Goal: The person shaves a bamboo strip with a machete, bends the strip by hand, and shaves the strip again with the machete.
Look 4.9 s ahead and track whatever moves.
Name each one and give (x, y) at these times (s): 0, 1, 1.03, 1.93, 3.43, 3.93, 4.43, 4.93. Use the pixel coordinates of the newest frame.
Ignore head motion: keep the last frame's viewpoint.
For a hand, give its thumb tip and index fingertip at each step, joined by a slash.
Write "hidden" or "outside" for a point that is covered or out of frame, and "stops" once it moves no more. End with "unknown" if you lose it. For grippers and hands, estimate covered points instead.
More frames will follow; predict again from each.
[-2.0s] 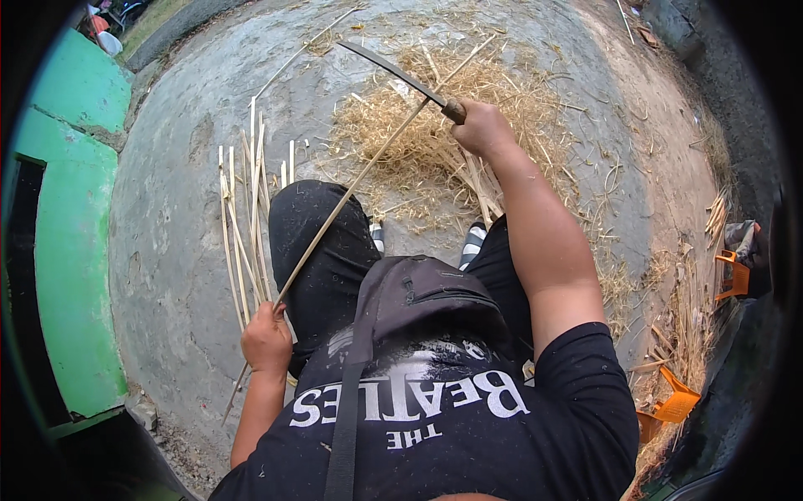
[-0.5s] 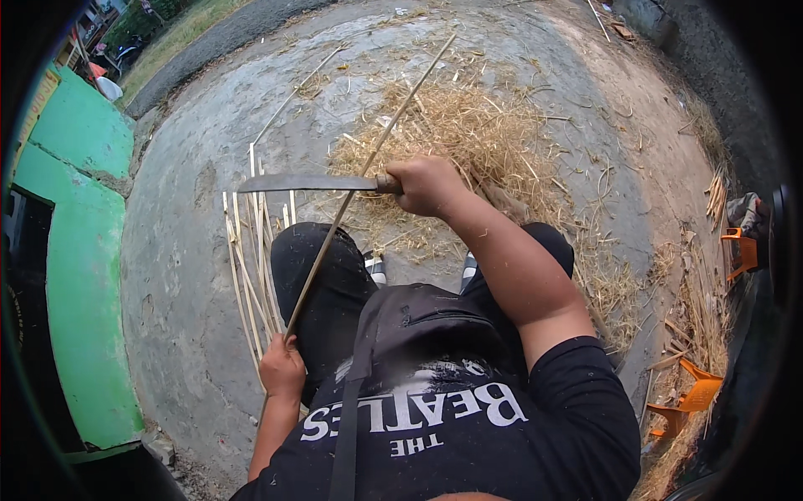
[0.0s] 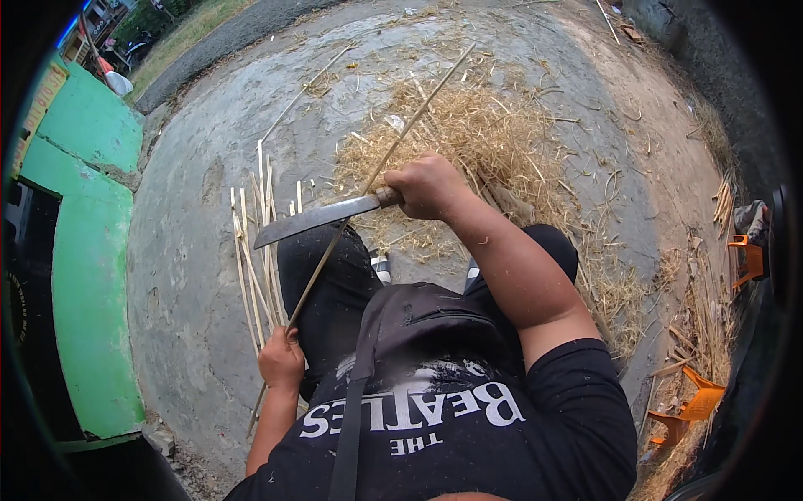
machete with wooden handle: (327, 214) (348, 152) (340, 176) (341, 145) (467, 61) (469, 64) (459, 67) (475, 59)
long thin bamboo strip: (339, 233) (343, 225) (342, 226) (344, 214) (341, 207) (329, 200) (335, 206) (219, 123)
left hand: (292, 329)/(287, 335) (290, 337)/(285, 344) (289, 334)/(284, 341) (292, 331)/(288, 339) (283, 338)/(283, 352) (280, 346)/(286, 364) (280, 344)/(286, 360) (209, 168)/(216, 183)
right hand: (403, 190)/(402, 184) (440, 166)/(441, 161) (428, 175)/(429, 170) (414, 167)/(419, 162) (446, 123)/(451, 123) (437, 125)/(437, 114) (433, 125)/(433, 117) (462, 111)/(469, 116)

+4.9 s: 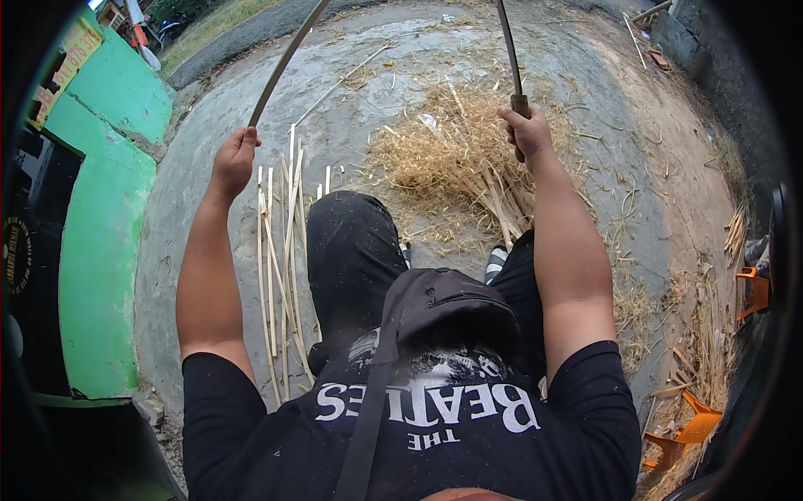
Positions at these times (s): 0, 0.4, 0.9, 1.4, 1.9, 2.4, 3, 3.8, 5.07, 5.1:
machete with wooden handle: (513, 63) (538, 111) (497, 91) (477, 53) (461, 57) (437, 51) (424, 67) (381, 137) (395, 121) (400, 125)
long thin bamboo strip: (267, 90) (270, 130) (301, 21) (342, 22) (287, 33) (352, 151) (375, 193) (365, 184) (362, 204) (365, 204)
left hand: (252, 131)/(256, 147) (265, 130)/(256, 139) (303, 32)/(303, 42) outside (349, 55)/(354, 53) (299, 172)/(280, 126) (285, 258)/(287, 285) (316, 272)/(310, 290) stops
right hand: (498, 108)/(504, 114) (510, 128)/(513, 136) (478, 126)/(487, 132) (456, 110)/(460, 105) (449, 121)/(454, 121) (462, 128)/(465, 118) (459, 142)/(462, 131) (442, 173)/(443, 167) (445, 162)/(445, 158) (448, 161)/(448, 157)

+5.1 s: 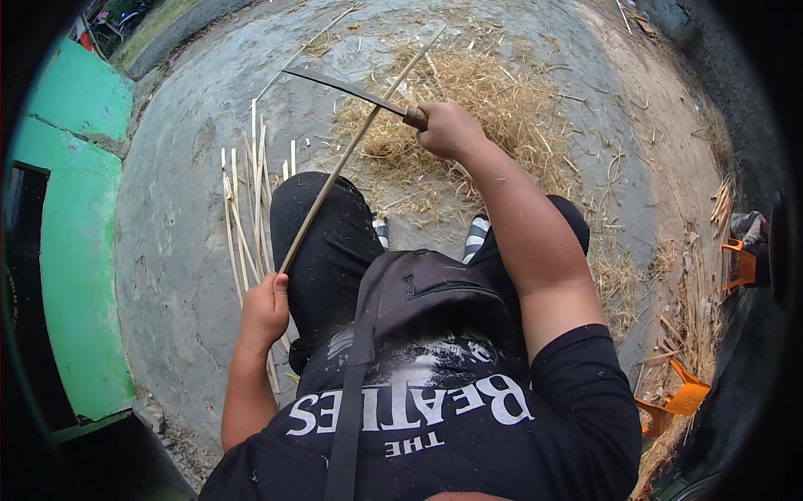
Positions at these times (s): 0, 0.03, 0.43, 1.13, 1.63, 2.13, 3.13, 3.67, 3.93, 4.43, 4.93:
machete with wooden handle: (356, 91) (362, 96) (335, 127) (366, 96) (356, 113) (340, 129) (382, 82) (400, 75) (354, 122) (353, 125) (500, 36)
long thin bamboo strip: (326, 188) (329, 188) (325, 192) (331, 190) (323, 207) (319, 209) (316, 213) (319, 206) (314, 206) (313, 204) (316, 191)
left hand: (286, 276)/(282, 295) (286, 274)/(282, 293) (291, 272)/(285, 290) (291, 272)/(284, 289) (285, 294)/(278, 311) (277, 304)/(270, 321) (273, 311)/(268, 328) (271, 306)/(266, 324) (270, 311)/(266, 327) (268, 310)/(267, 329) (267, 304)/(268, 317)
right hand: (416, 133)/(415, 129) (419, 132)/(419, 128) (412, 151)/(408, 143) (430, 132)/(428, 127) (430, 140)/(425, 133) (425, 139)/(423, 134) (444, 122)/(443, 120) (462, 113)/(457, 108) (438, 121)/(439, 118) (436, 120)/(438, 117) (486, 80)/(500, 86)

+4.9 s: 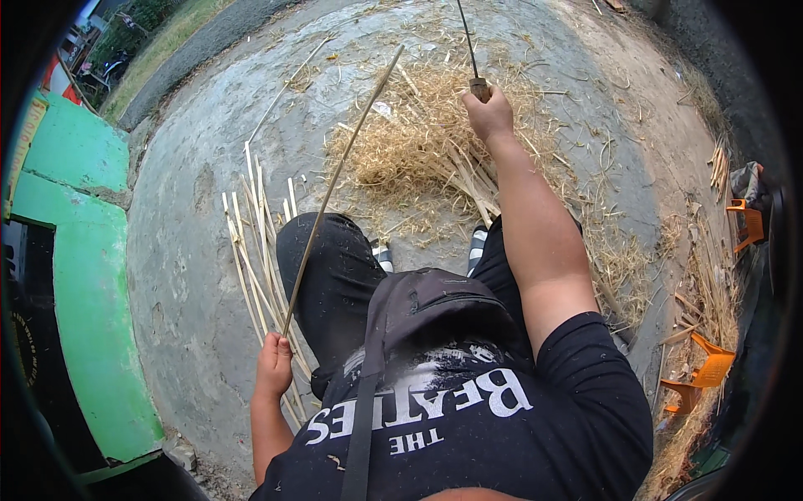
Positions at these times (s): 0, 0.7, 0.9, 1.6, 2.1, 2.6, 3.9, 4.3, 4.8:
machete with wooden handle: (470, 48) (333, 179) (326, 181) (331, 155) (325, 147) (339, 127) (331, 146) (345, 125) (331, 165)
long thin bamboo strip: (316, 225) (330, 234) (328, 235) (324, 231) (324, 229) (336, 243) (327, 229) (329, 226) (326, 241)
left hand: (283, 336)/(285, 348) (301, 320)/(306, 334) (303, 319)/(305, 334) (301, 310)/(307, 329) (297, 314)/(302, 335) (311, 334)/(309, 342) (303, 310)/(295, 327) (303, 314)/(295, 331) (298, 325)/(300, 341)
right hand: (463, 95)/(478, 97) (403, 175)/(409, 166) (396, 181)/(401, 172) (395, 164)/(399, 161) (396, 163)/(400, 157) (409, 150)/(411, 146) (399, 170)/(397, 162) (410, 155)/(410, 151) (407, 172)/(401, 166)

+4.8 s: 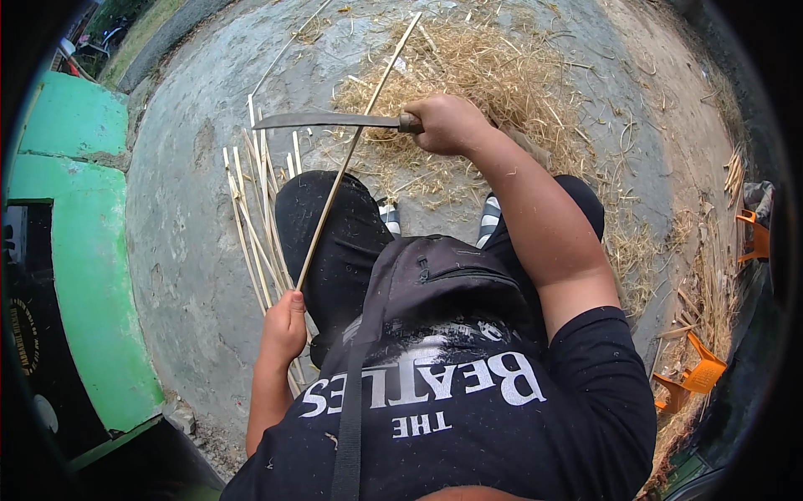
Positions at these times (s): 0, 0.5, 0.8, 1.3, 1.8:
machete with wooden handle: (339, 119) (331, 139) (326, 137) (360, 84) (383, 69)
right hand: (423, 130)/(417, 123) (425, 135)/(419, 128) (418, 138)/(412, 130) (433, 122)/(427, 114) (449, 104)/(443, 98)

